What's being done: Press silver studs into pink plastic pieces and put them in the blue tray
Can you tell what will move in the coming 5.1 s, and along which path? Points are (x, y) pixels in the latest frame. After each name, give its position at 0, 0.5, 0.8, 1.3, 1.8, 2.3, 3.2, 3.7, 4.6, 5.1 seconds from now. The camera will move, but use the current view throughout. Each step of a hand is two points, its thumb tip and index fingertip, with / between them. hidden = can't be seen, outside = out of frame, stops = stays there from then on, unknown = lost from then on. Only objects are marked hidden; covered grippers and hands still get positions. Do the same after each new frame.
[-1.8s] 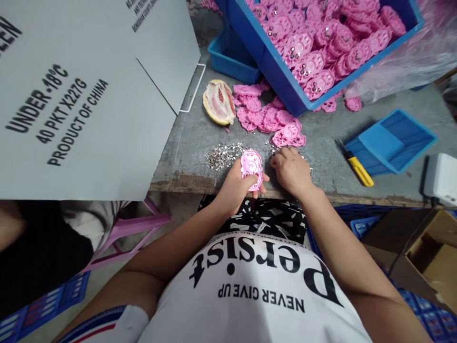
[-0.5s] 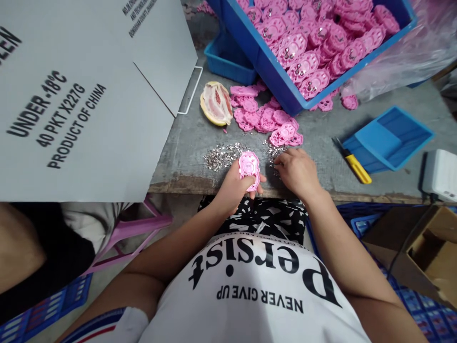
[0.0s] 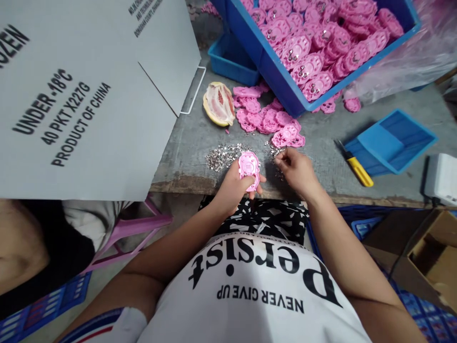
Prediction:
pink plastic piece: (249, 170) (253, 168) (255, 164) (256, 164) (257, 164) (252, 164) (177, 153) (217, 133) (213, 139) (234, 157)
left hand: (259, 179)/(254, 166) (263, 176)/(257, 164) (257, 159)/(260, 155) (254, 158)/(260, 149) (255, 159)/(264, 149) (256, 162)/(257, 153) (192, 156)/(177, 148) (220, 146)/(217, 126) (222, 149)/(217, 131) (252, 164)/(243, 154)
right hand: (276, 161)/(274, 162) (276, 166)/(282, 168) (267, 171)/(273, 174) (265, 169)/(266, 175) (265, 170)/(267, 176) (264, 169)/(269, 170) (235, 138)/(231, 139) (234, 141)/(233, 144) (249, 147)/(253, 148) (258, 157)/(256, 160)

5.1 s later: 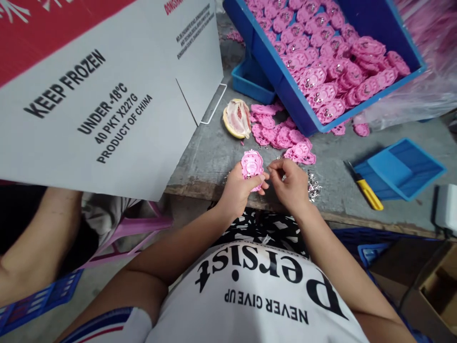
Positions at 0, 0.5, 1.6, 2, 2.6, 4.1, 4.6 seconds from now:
pink plastic piece: (252, 168) (255, 170) (260, 171) (272, 180) (275, 185) (276, 179) (282, 138)
left hand: (270, 176)/(260, 166) (272, 179)/(262, 169) (273, 183)/(265, 169) (274, 188)/(274, 163) (279, 192)/(282, 168) (285, 188)/(282, 174) (292, 142)/(287, 132)
right hand: (273, 171)/(271, 173) (274, 176)/(271, 180) (272, 178)/(276, 185) (275, 182)/(279, 188) (278, 187)/(284, 195) (299, 175)/(298, 176) (338, 185)/(335, 188)

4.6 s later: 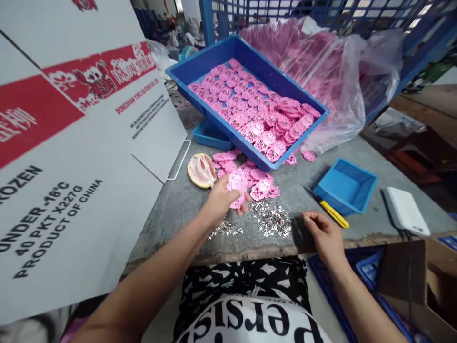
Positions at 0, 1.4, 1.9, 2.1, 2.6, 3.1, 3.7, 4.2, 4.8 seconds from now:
pink plastic piece: (237, 188) (230, 107) hidden hidden hidden hidden hidden hidden hidden
pink plastic piece: (308, 154) (308, 154) (308, 154) (308, 154) (305, 155) (302, 156) (267, 226) (226, 239) (232, 228)
left hand: (245, 191)/(241, 181) (231, 108)/(232, 107) (234, 168)/(240, 159) (225, 188)/(234, 178) (183, 219)/(180, 212) (188, 218)/(185, 211) (209, 229)/(218, 214) (226, 247)/(230, 240) (235, 231)/(241, 225)

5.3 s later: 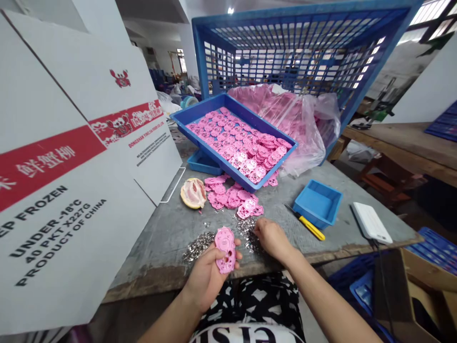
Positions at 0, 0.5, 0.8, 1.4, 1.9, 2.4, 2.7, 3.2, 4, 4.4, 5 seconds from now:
pink plastic piece: (225, 250) (225, 250) (225, 251) (221, 248) (223, 248) (227, 243) (227, 244) (226, 245) (202, 260) (201, 261) (203, 255)
left hand: (230, 252)/(232, 237) (237, 247)/(233, 242) (240, 247)/(235, 247) (237, 250)/(230, 246) (238, 252)/(229, 240) (225, 234)/(232, 226) (229, 243)/(228, 223) (229, 244)/(222, 221) (213, 261)/(207, 243) (214, 265)/(208, 250) (212, 260)/(211, 245)
right hand: (258, 229)/(256, 232) (253, 234)/(251, 236) (241, 250)/(240, 255) (229, 251)/(240, 256) (231, 250)/(241, 256) (242, 244)/(246, 249) (238, 248)/(241, 254) (235, 251)/(238, 257) (247, 239)/(248, 239) (238, 229)/(238, 228) (225, 239)/(229, 239)

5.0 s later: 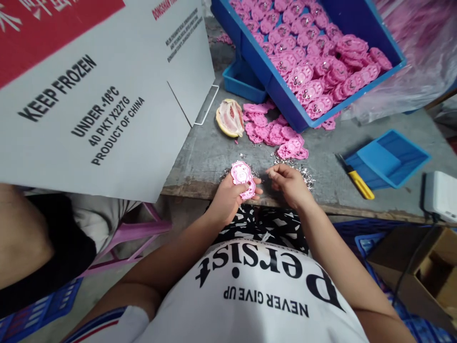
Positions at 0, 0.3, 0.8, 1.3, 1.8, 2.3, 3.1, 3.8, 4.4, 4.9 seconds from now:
pink plastic piece: (243, 179) (249, 179) (254, 175) (257, 177) (258, 171) (257, 171) (262, 176) (265, 180) (224, 171) (230, 179)
left hand: (253, 186)/(250, 173) (259, 186)/(256, 174) (271, 180)/(261, 171) (278, 181)/(263, 173) (275, 182)/(262, 169) (271, 183)/(262, 169) (265, 165)/(265, 167) (264, 163)/(268, 169) (238, 175)/(228, 166) (240, 183)/(235, 173)
right hand: (267, 171)/(268, 173) (273, 172)/(275, 175) (273, 173)/(272, 175) (270, 178)/(271, 180) (274, 180)/(276, 184) (276, 179)/(278, 185) (272, 180)/(276, 187) (266, 184)/(271, 187) (264, 168)/(260, 167) (268, 156)/(264, 156)

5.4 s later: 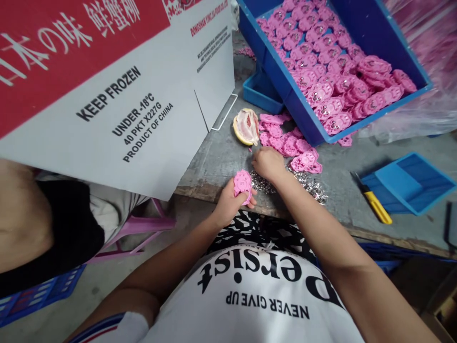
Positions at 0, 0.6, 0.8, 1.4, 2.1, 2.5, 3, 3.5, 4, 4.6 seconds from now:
pink plastic piece: (243, 186) (244, 180) (257, 172) (260, 173) (264, 172) (276, 181) (280, 185) (278, 185) (257, 183) (237, 179)
left hand: (252, 193)/(248, 183) (259, 186)/(251, 176) (276, 176)/(263, 168) (280, 180)/(266, 170) (275, 182)/(267, 174) (282, 176)/(281, 167) (286, 177)/(287, 169) (290, 192)/(284, 175) (266, 192)/(262, 177) (245, 182)/(241, 172)
right hand: (256, 160)/(256, 160) (264, 162)/(268, 167) (273, 172)/(275, 176) (278, 182)/(275, 183) (279, 182)/(279, 186) (288, 181)/(287, 189) (285, 186)/(287, 193) (282, 186)/(285, 193) (290, 180)/(290, 184) (267, 181)/(266, 183)

